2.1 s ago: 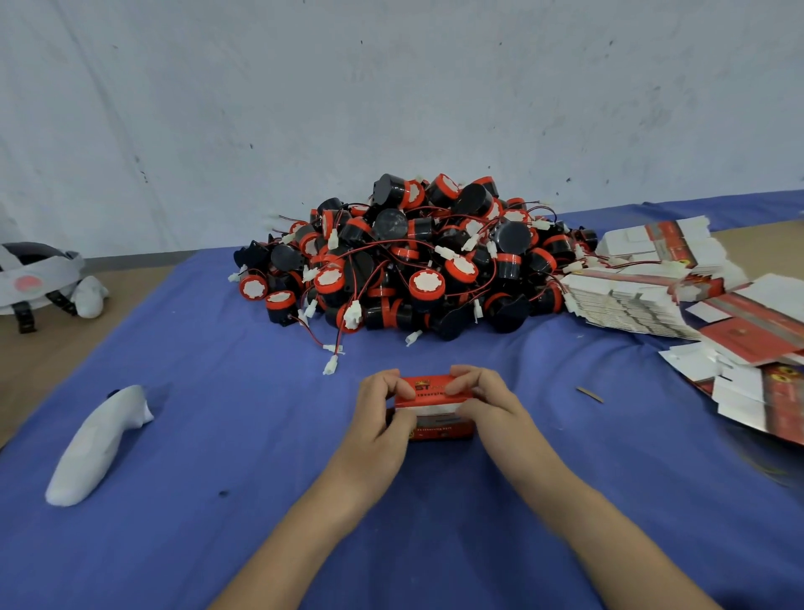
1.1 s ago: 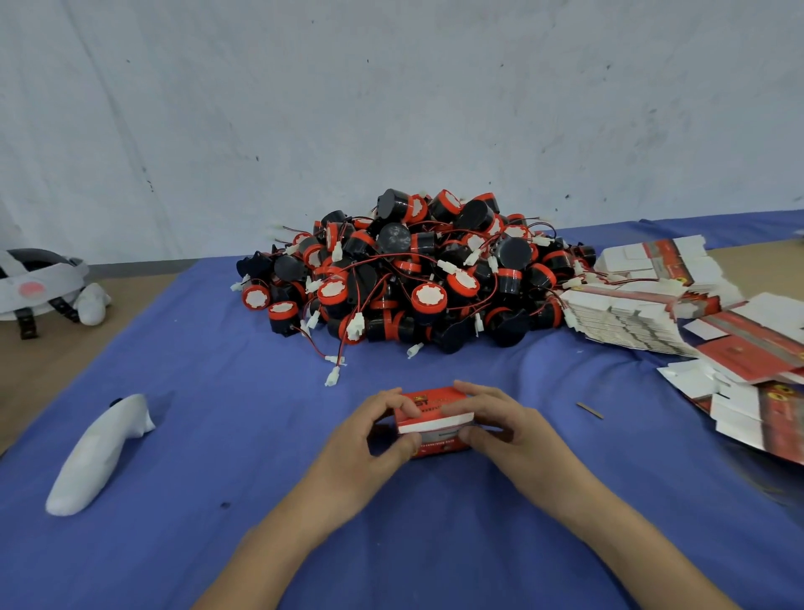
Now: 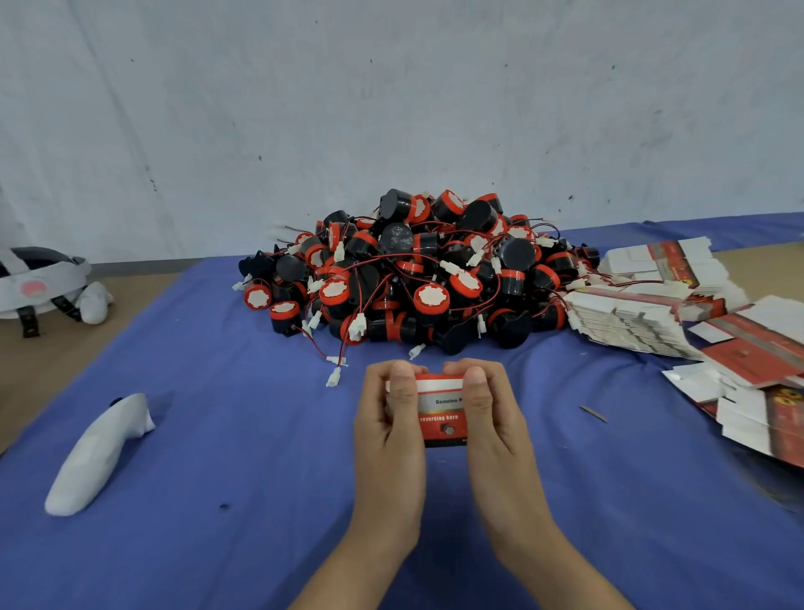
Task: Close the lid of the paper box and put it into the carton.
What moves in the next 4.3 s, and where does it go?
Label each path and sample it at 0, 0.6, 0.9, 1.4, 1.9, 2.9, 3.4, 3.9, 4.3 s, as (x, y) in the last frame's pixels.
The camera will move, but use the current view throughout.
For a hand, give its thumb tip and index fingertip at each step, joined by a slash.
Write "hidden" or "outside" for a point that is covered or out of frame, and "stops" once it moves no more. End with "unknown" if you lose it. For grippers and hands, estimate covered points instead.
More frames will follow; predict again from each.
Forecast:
red printed paper box: (435, 409) (429, 416) (428, 416) (419, 413) (446, 401) (457, 401) (457, 455) stops
left hand: (405, 368)/(426, 369) (407, 391)/(426, 381) (400, 382)/(427, 377) (358, 362)/(413, 375) (417, 365)/(437, 359) (438, 366)/(449, 369) (440, 460)/(451, 452) (431, 458)/(446, 437) (431, 453)/(441, 444)
right hand: (475, 372)/(440, 375) (467, 381)/(435, 380) (471, 375)/(437, 380) (466, 374)/(428, 383) (486, 360)/(452, 369) (488, 361)/(464, 369) (484, 433)/(453, 437) (482, 435)/(454, 434) (494, 466)/(462, 444)

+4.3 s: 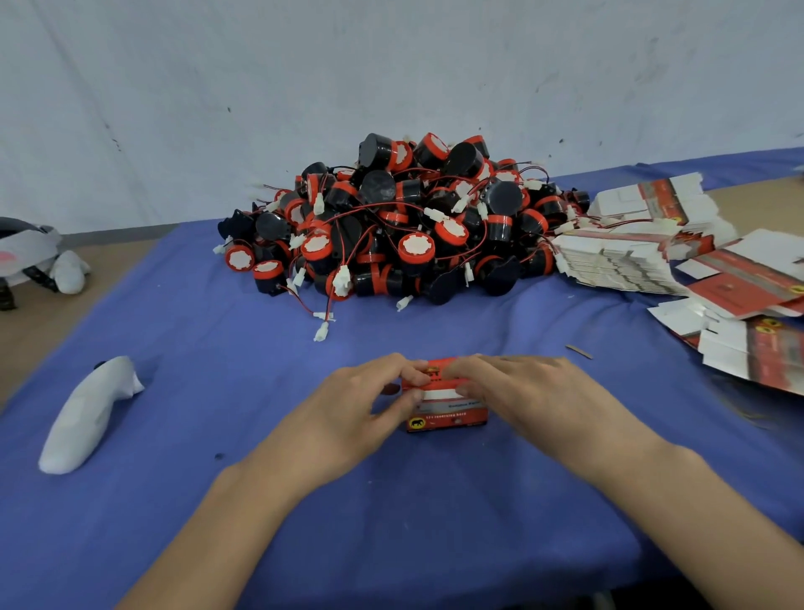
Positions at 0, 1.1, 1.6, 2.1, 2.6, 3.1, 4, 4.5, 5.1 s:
red printed paper box: (443, 396) (437, 393) (441, 394) (447, 390) (460, 393) (461, 394) (481, 319) (716, 286) hidden
left hand: (418, 394)/(427, 385) (401, 394)/(422, 381) (402, 405)/(414, 405) (442, 398)/(451, 386) (458, 394)/(474, 384) (463, 403)/(475, 384) (475, 307)/(453, 267) (576, 260)/(612, 211) unknown
right hand: (480, 403)/(449, 384) (431, 419)/(411, 407) (454, 389)/(440, 381) (474, 390)/(455, 360) (479, 390)/(449, 365) (483, 386)/(450, 365) (493, 296)/(491, 277) (771, 279)/(717, 240) outside

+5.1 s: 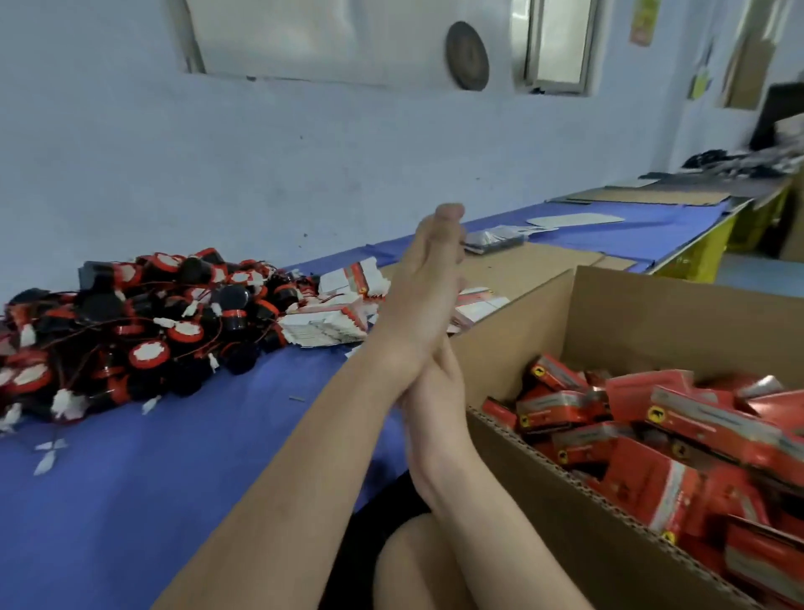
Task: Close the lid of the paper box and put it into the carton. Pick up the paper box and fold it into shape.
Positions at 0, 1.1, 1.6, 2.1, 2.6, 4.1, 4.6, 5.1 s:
red printed paper box: hidden (433, 362) (323, 348) (247, 373) (212, 409) (193, 426) (199, 422) (226, 423)
left hand: (444, 204)/(465, 202) (296, 353)/(297, 343) (291, 339)/(287, 321) (200, 383)/(191, 375) (198, 423)/(198, 367) (165, 412)/(121, 376) (113, 381)/(143, 372) (147, 398)/(169, 397)
right hand: (402, 332)/(393, 324) (349, 374)/(370, 347) (306, 320)/(291, 330) (258, 326)/(259, 332) (162, 369)/(210, 335) unknown

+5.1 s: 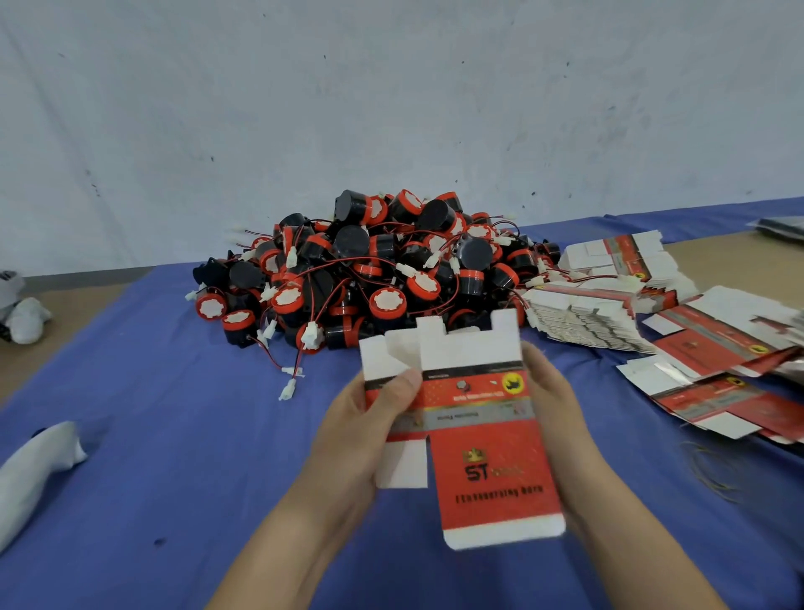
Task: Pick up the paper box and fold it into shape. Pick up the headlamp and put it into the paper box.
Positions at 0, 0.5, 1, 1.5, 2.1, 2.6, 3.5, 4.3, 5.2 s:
red printed paper box: (459, 415) (415, 414) (411, 425) (443, 439) (440, 439) (457, 418) (443, 411) (427, 421) (437, 395)
black and red headlamp with wire: hidden hidden hidden hidden hidden (328, 291) (328, 291) (338, 283) (492, 292)
left hand: (423, 384)/(437, 382) (424, 384)/(400, 325) (387, 392)/(379, 314) (434, 405)/(430, 372) (418, 403)/(418, 372) (428, 375)/(465, 380) (411, 377)/(435, 365) (382, 301)/(362, 274) (501, 324)/(470, 263)
right hand: (492, 349)/(475, 338) (455, 391)/(452, 317) (441, 401)/(404, 372) (466, 395)/(427, 399) (425, 404)/(428, 414) (461, 415)/(453, 373) (435, 419)/(430, 346) (452, 437)/(459, 358) (542, 308)/(523, 273)

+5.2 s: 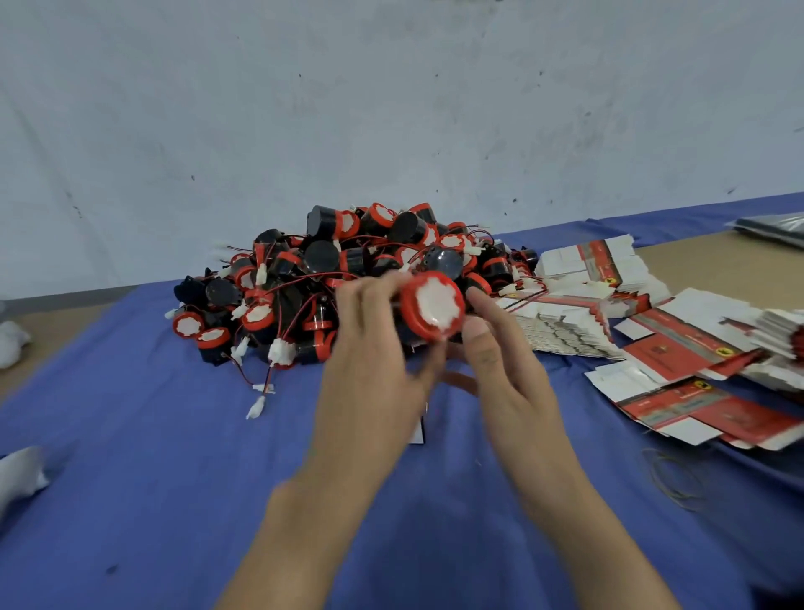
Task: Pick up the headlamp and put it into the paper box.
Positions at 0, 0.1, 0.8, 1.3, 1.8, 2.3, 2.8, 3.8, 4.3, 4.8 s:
red printed paper box: (415, 425) (415, 425) (415, 425) (415, 425) (415, 425) (415, 425) (415, 425) (415, 425) (372, 411) (373, 415)
black and red headlamp with wire: (428, 308) (460, 335) (413, 422) (400, 435) (404, 414) (422, 378) (389, 372) (347, 359) (325, 372) (351, 399)
left hand: (446, 338)/(410, 280) (471, 374)/(446, 311) (380, 385)/(399, 351) (379, 405)/(394, 393) (379, 390)/(392, 385) (410, 393)/(416, 347) (373, 385)/(399, 388) (324, 368)/(357, 371) (291, 369)/(321, 360) (331, 389)/(340, 355)
right hand: (474, 323)/(464, 287) (462, 329)/(454, 305) (407, 454)/(383, 408) (368, 460)/(388, 443) (385, 420)/(388, 347) (430, 358)/(426, 333) (407, 349)/(410, 323) (441, 348)/(469, 318) (384, 430)/(429, 358) (369, 452)/(385, 391)

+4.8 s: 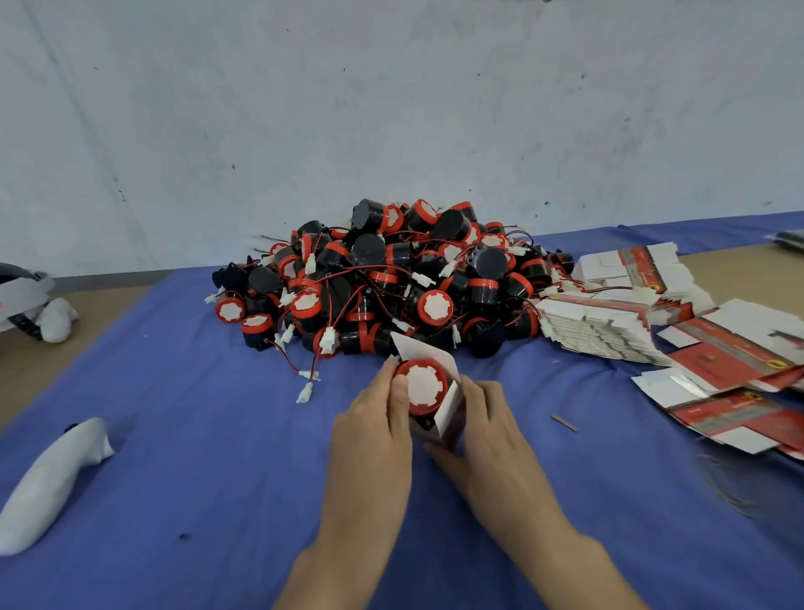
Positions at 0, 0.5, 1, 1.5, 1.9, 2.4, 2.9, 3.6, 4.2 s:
red printed paper box: (435, 405) (424, 408) (434, 403) (449, 406) (449, 416) (446, 416) (444, 415) (450, 413) (451, 411)
black and red headlamp with wire: (421, 387) (419, 411) (437, 412) (441, 411) (442, 417) (442, 417) (441, 416) (446, 414) (448, 413)
left hand: (402, 377)/(405, 346) (391, 406)/(391, 412) (424, 411)/(422, 408) (435, 427)/(445, 404) (407, 442)/(415, 420) (397, 430)/(416, 418) (390, 430)/(435, 393) (426, 416)/(437, 380) (433, 425)/(441, 391)
right hand: (424, 441)/(442, 383) (422, 443)/(438, 381) (441, 404)/(445, 378) (445, 399)/(456, 387) (449, 403)/(455, 383) (446, 403)/(454, 389) (447, 402)/(452, 383) (446, 402)/(453, 390) (449, 401)/(462, 399)

